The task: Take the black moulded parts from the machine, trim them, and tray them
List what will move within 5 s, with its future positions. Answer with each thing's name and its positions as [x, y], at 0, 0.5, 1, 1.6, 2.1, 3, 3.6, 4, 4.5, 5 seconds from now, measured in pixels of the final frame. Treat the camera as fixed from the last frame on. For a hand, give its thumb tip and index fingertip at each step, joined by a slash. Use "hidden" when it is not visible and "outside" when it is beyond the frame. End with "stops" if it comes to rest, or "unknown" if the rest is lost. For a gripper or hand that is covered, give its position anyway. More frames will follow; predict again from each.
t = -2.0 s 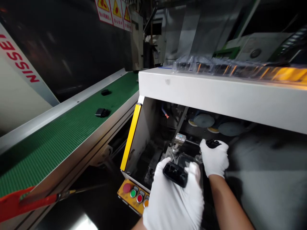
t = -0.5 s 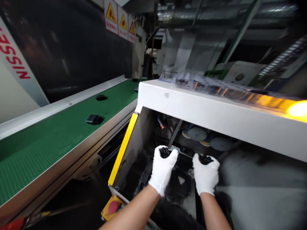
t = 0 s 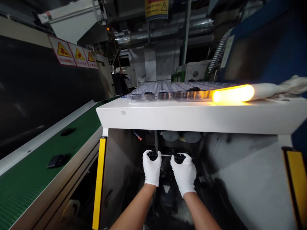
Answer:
black moulded plastic shell: [153, 155] [154, 152] [154, 153] [151, 157] [148, 162] [150, 160] [150, 161] [151, 161] stops
black moulded plastic shell: [179, 158] [178, 157] [178, 156] [182, 158] [184, 163] [179, 162] [179, 162] [179, 162] [181, 161] [182, 159]
left hand: [158, 152]/[152, 152] [158, 150]/[152, 150] [158, 150]/[152, 151] [159, 154]/[154, 152] [155, 159]/[153, 152] [151, 158]/[153, 152] [151, 159]/[153, 153] [150, 159]/[152, 153] [175, 160]/[174, 156] [180, 158]/[178, 158]
right hand: [174, 156]/[180, 156] [175, 155]/[179, 154] [175, 154]/[179, 152] [177, 159]/[179, 152] [176, 162]/[184, 152] [158, 157]/[157, 153] [158, 157]/[157, 154] [162, 163]/[160, 160] [188, 162]/[187, 158] [187, 160]/[187, 158]

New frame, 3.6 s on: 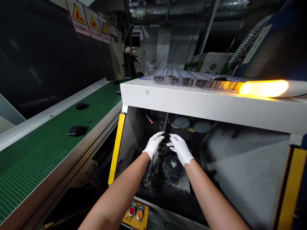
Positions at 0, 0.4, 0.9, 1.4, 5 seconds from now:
left hand: [164, 137]/[165, 133] [163, 137]/[164, 133] [185, 141]/[184, 139] [190, 141]/[187, 141] unknown
right hand: [170, 137]/[168, 135] [174, 142]/[172, 139] [197, 144]/[195, 142] [197, 143]/[196, 142] unknown

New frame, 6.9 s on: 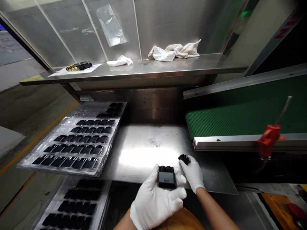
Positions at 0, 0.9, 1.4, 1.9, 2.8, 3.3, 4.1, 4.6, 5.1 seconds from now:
black moulded plastic shell: [166, 178] [161, 169] [159, 170] [160, 169] [161, 172] [160, 172] [162, 172] [158, 171] [162, 171]
black moulded plastic shell: hidden [183, 177] [176, 168] [175, 172] [175, 172] [174, 173] [179, 172] [179, 175] [183, 177]
left hand: [159, 167]/[179, 171] [169, 172]/[173, 171] [175, 174]/[174, 166] [170, 170]/[174, 167] [168, 172]/[174, 165] [170, 178]/[175, 166] [166, 171]/[173, 173] [168, 173]/[166, 165] [171, 175]/[174, 171]

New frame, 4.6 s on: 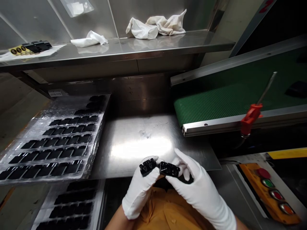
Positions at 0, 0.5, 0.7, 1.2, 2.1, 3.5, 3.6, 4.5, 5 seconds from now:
black moulded plastic shell: [148, 167] [152, 166] [154, 168] [153, 171] [155, 169] [158, 177] [155, 178] [157, 183] [156, 183]
black moulded plastic shell: [169, 169] [174, 169] [178, 171] [179, 166] [177, 154] [174, 152] stops
orange air blow gun: [251, 118] [251, 118] [251, 118] [251, 118] [251, 118] [278, 127] [217, 190] [185, 200] [183, 193]
left hand: [159, 167]/[156, 158] [162, 169]/[164, 163] [161, 171]/[166, 168] [164, 173]/[163, 165] [159, 171]/[162, 164] [171, 187]/[168, 174] [166, 185]/[163, 179] [163, 190]/[161, 185] [159, 192]/[159, 187]
right hand: [169, 175]/[173, 150] [174, 172]/[174, 154] [179, 169]/[176, 155] [176, 174]/[180, 155] [174, 155]/[180, 146] [248, 129]/[245, 114] [217, 191]/[201, 174] [196, 207]/[193, 200] [193, 202]/[190, 195]

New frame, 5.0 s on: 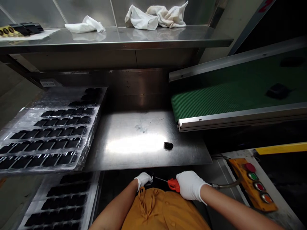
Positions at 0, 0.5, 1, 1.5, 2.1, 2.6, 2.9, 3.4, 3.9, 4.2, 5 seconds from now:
black moulded plastic shell: [150, 176] [147, 178] [146, 179] [146, 176] [147, 174] [148, 172] [150, 162] [144, 158] [147, 175] [146, 174] [145, 176]
orange air blow gun: [174, 185] [171, 185] [168, 184] [166, 183] [169, 185] [174, 179] [178, 173] [178, 180] [172, 189] [171, 188] [169, 183]
left hand: [152, 184]/[152, 179] [150, 173]/[149, 176] [152, 172]/[148, 174] [151, 168]/[146, 172] [156, 172]/[151, 177] [157, 174]/[153, 173] [160, 168]/[156, 160] [154, 158]/[146, 160] [156, 181]/[152, 173] [153, 179]/[150, 177] [148, 171]/[144, 171]
right hand: [183, 193]/[181, 186] [178, 191]/[178, 186] [176, 191]/[176, 186] [174, 189]/[174, 184] [178, 193]/[177, 188] [180, 182]/[175, 176] [184, 173]/[172, 162] [184, 182]/[173, 169] [182, 196]/[178, 189] [179, 194]/[177, 188] [175, 189]/[175, 184]

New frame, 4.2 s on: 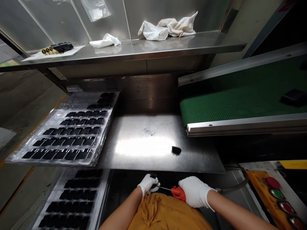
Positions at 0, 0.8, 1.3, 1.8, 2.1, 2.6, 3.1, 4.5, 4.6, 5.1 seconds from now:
orange air blow gun: [178, 192] [176, 188] [175, 185] [177, 187] [179, 182] [181, 183] hidden [176, 190] [176, 187] [176, 187]
left hand: [160, 182]/[157, 180] [155, 173]/[151, 173] [152, 170]/[151, 172] [156, 178]/[153, 175] [157, 188]/[157, 183] [158, 184]/[158, 180] [158, 187]/[157, 184] [152, 173]/[149, 174] [152, 173]/[150, 174] [157, 178]/[153, 176]
right hand: [187, 200]/[185, 194] [183, 195]/[183, 190] [182, 193]/[183, 189] [188, 195]/[185, 191] [190, 191]/[187, 186] [193, 192]/[190, 188] unknown

